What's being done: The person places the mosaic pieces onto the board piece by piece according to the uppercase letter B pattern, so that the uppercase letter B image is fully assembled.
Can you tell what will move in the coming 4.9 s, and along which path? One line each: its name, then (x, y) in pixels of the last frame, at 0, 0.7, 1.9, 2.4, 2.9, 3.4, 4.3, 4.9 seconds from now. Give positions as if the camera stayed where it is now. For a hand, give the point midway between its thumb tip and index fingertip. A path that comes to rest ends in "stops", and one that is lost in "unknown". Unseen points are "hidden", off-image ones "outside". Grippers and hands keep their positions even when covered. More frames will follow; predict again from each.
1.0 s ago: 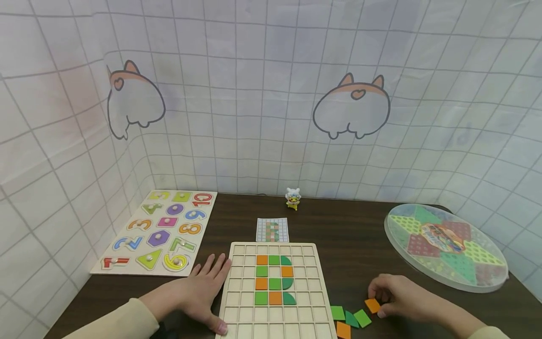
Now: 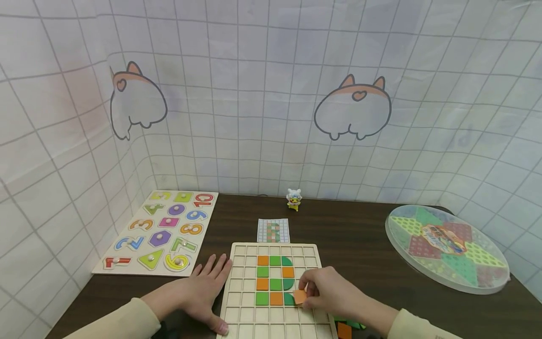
orange square mosaic tile: (300, 297) (265, 314) stops
light green square mosaic tile: (362, 326) (362, 326) (362, 326) (362, 326) (362, 326) (362, 326) (362, 319) (342, 301)
right hand: (299, 295) (269, 311) (263, 313) (263, 313) (280, 300) (339, 299) (357, 313) (338, 299)

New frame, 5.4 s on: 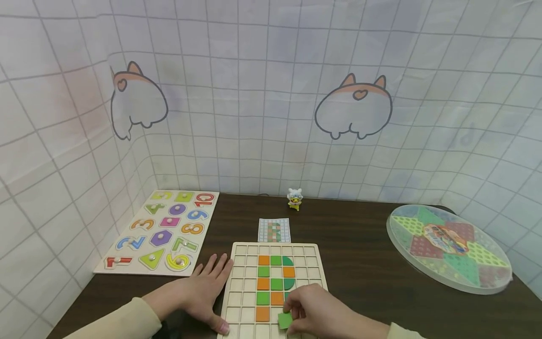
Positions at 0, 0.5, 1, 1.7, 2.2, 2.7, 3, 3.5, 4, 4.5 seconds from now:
light green square mosaic tile: (285, 321) (265, 330) stops
orange square mosaic tile: (345, 331) (345, 331) (345, 331) (345, 331) (345, 331) (345, 331) (345, 331) (345, 331) (349, 331) (325, 323)
right hand: (285, 320) (268, 327) (267, 328) (263, 327) (264, 329) (310, 299) (338, 304) (344, 327) (347, 323) (323, 320)

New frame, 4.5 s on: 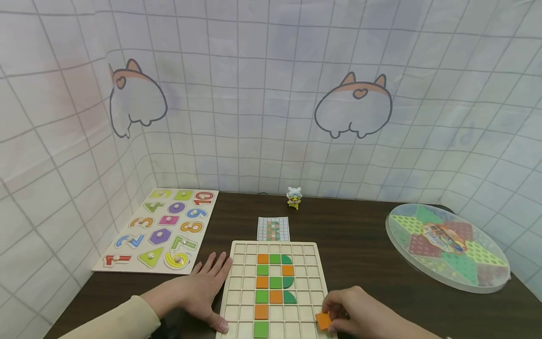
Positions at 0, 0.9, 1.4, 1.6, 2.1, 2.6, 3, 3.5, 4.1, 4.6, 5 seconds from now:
orange square mosaic tile: (324, 321) (277, 330) stops
light green square mosaic tile: (338, 311) (338, 311) (338, 311) (338, 311) (338, 311) (338, 311) (338, 311) (338, 309) (333, 303) (296, 310) (290, 311)
right hand: (321, 318) (280, 328) (277, 326) (277, 325) (275, 326) (298, 309) (342, 297) (335, 306) (331, 303) (298, 310) (292, 311)

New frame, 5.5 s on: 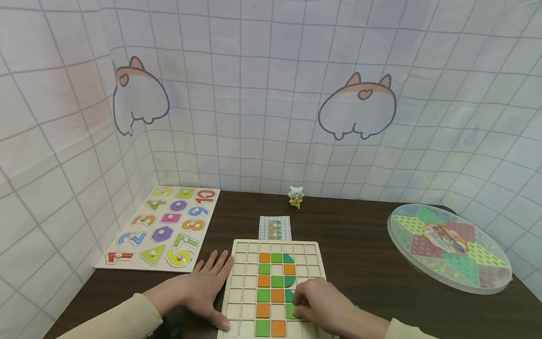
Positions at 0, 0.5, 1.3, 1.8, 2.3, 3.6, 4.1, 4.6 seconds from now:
dark green quarter-circle mosaic tile: (357, 314) (357, 314) (357, 313) (357, 313) (355, 313) (297, 328) (291, 329) (292, 329)
right hand: (292, 307) (292, 308) (312, 295) (351, 305) (349, 310) (297, 317) (292, 322) (295, 324)

